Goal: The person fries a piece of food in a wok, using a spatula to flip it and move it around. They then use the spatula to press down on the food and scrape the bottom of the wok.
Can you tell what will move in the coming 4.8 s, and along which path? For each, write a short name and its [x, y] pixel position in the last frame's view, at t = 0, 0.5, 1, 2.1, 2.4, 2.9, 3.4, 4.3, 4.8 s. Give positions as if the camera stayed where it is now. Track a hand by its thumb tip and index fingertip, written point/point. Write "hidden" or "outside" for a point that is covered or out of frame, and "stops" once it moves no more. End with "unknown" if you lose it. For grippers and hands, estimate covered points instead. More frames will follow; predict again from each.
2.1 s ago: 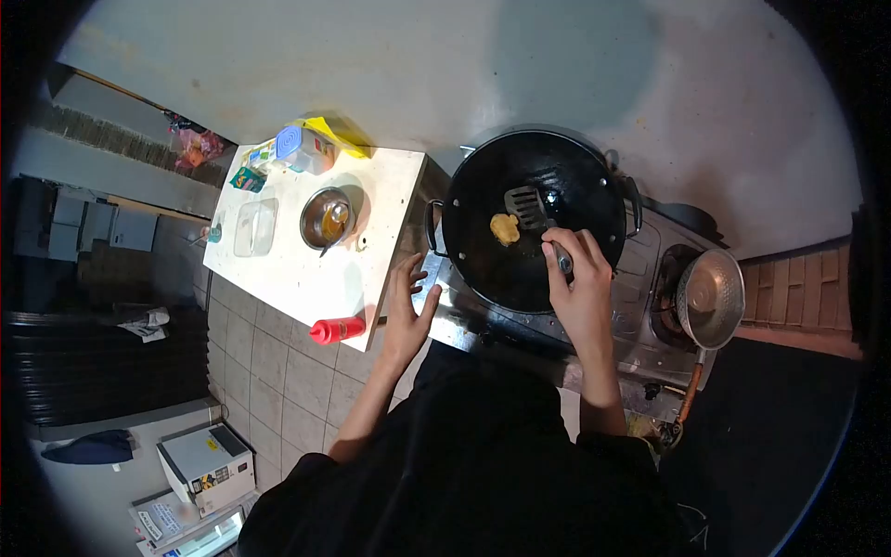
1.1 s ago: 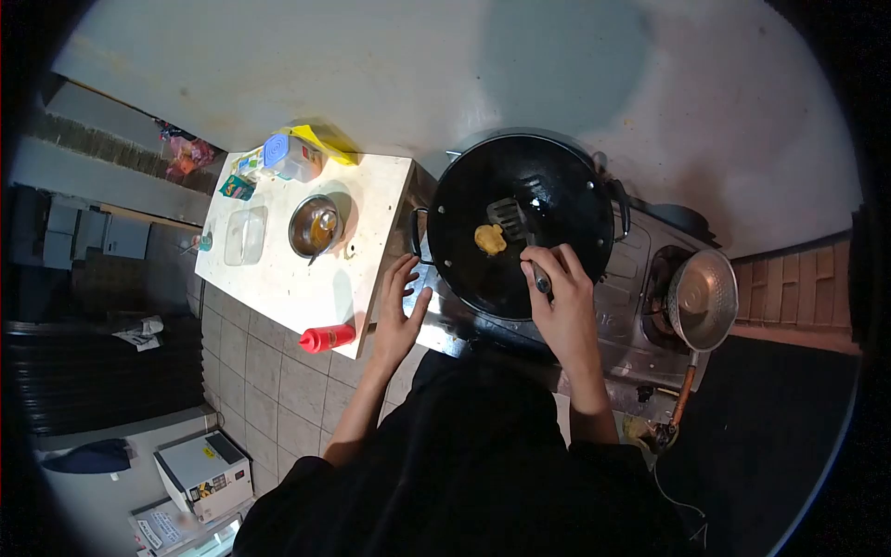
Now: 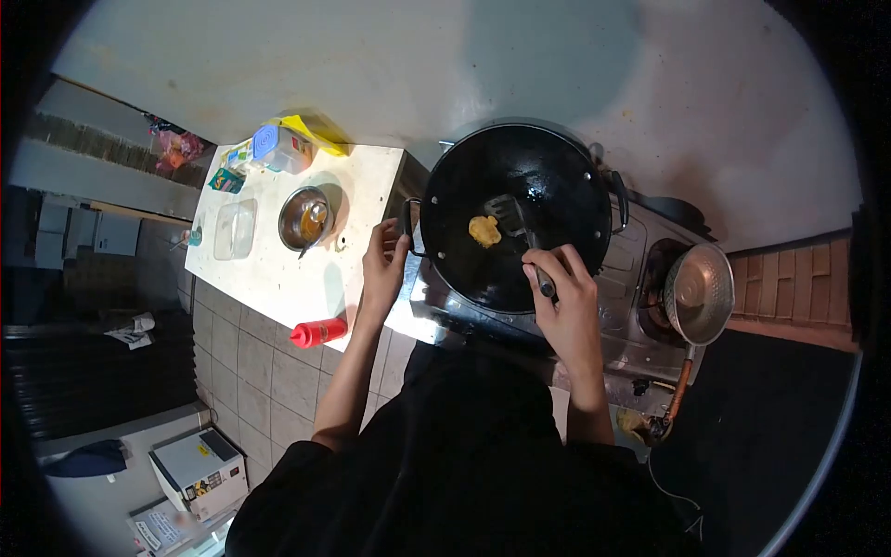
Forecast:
left hand: [409, 237]/[400, 220] [411, 254]/[403, 244] [410, 255]/[398, 241] [410, 268]/[399, 244] [409, 272]/[397, 246] [413, 266]/[398, 237] [394, 272]/[387, 256] [393, 278]/[390, 269] [396, 282]/[391, 274]

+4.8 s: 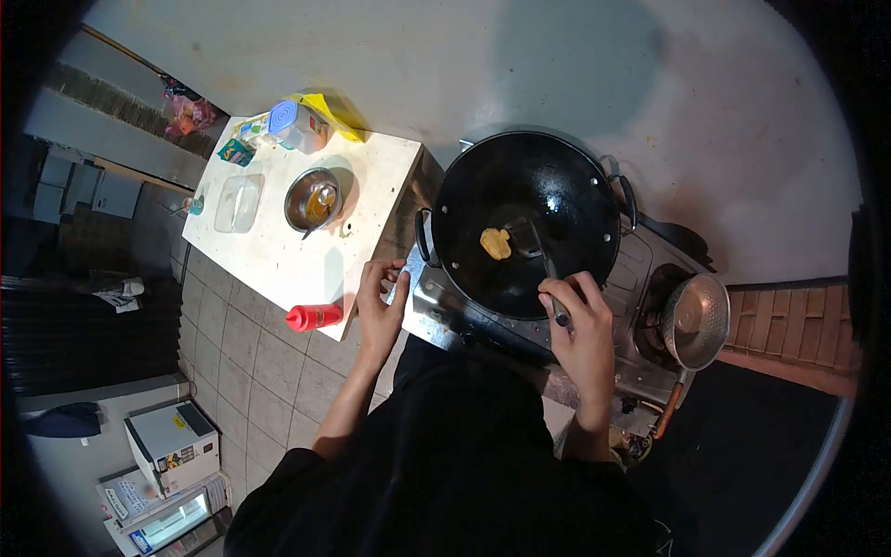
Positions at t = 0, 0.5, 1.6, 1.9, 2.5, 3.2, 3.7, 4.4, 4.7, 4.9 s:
left hand: [407, 274]/[403, 265] [406, 276]/[402, 267] [400, 280]/[398, 273] [401, 280]/[399, 273] [397, 284]/[397, 276] [388, 311]/[406, 293] [389, 309]/[408, 288] [391, 305]/[408, 283] stops

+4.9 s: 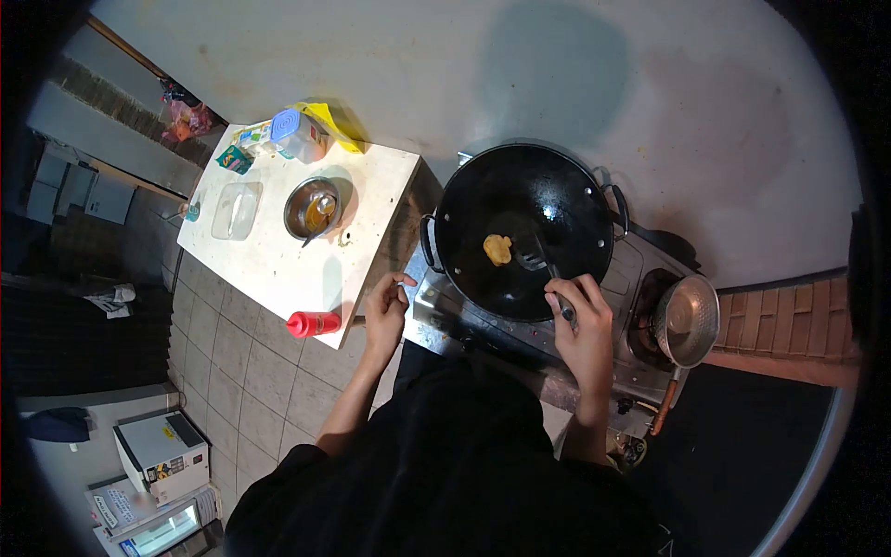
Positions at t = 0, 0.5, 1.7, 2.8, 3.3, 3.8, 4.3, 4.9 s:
left hand: [396, 307]/[413, 283] [396, 309]/[413, 288] [392, 310]/[407, 290] [428, 248]/[419, 251] [428, 241]/[419, 237] [429, 234]/[419, 225] [426, 225]/[418, 216] [429, 258]/[424, 239]

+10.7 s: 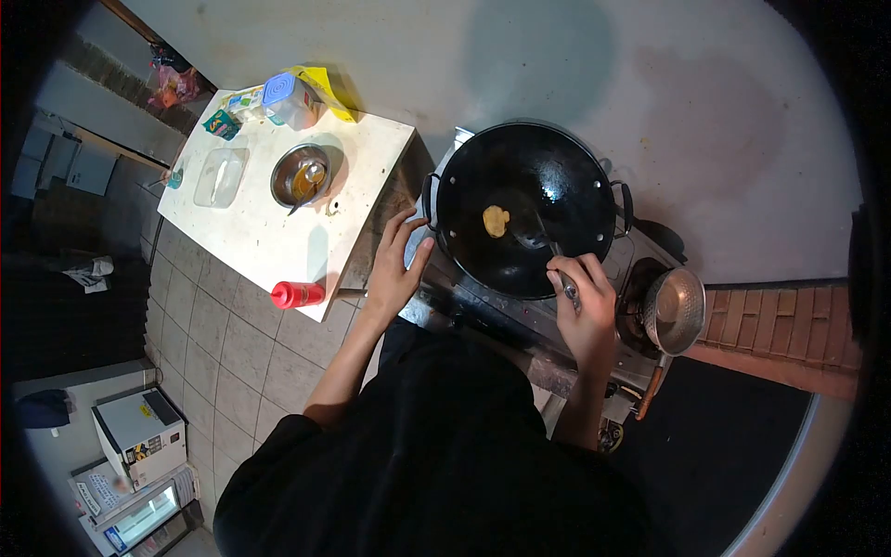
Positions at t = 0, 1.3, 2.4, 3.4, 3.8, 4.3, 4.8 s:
slotted metal spatula: [550, 244] [552, 241] [576, 229] [578, 220] [555, 222] [533, 216] [547, 212]
golden piece of fried food: [496, 220] [496, 220] [496, 220] [496, 220] [498, 220] [482, 202] [502, 196]
right hand: [557, 275]/[555, 265] [559, 270]/[556, 259] [599, 225]/[601, 226] [601, 206]/[605, 210] [587, 205]/[590, 209] [576, 196]/[574, 198] [586, 198]/[582, 199]

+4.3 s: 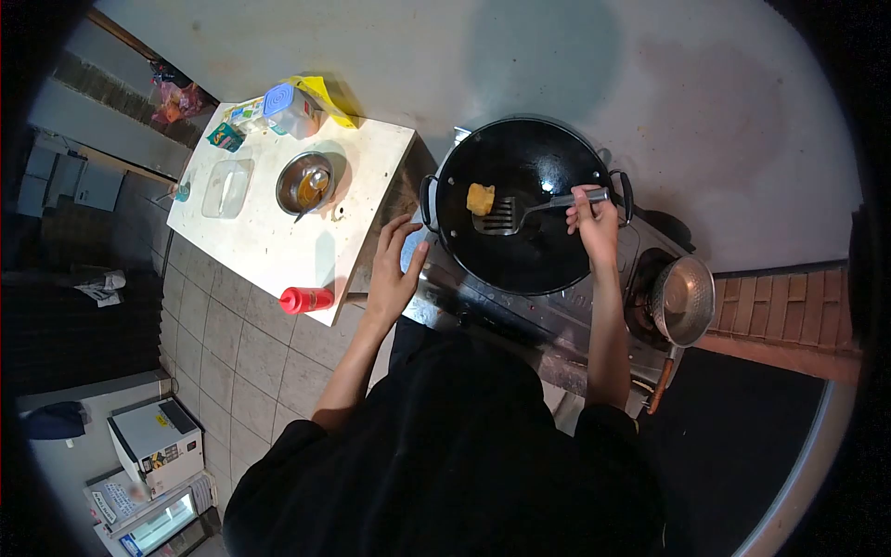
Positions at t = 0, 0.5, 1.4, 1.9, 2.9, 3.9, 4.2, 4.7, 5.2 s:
slotted metal spatula: [533, 210] [546, 205] [566, 204] [568, 203] [568, 186] [559, 215] [557, 222] [558, 214] [559, 201]
golden piece of fried food: [480, 199] [499, 192] [515, 188] [499, 198] [498, 202] [501, 216] [493, 213] [490, 195] [488, 188]
right hand: [575, 189]/[573, 190] [584, 189]/[581, 191] [605, 190]/[601, 194] [603, 194]/[602, 195] [595, 188]/[594, 185] [591, 195]/[594, 199] [594, 196]/[593, 205] [606, 186]/[601, 196] [604, 180]/[601, 188]

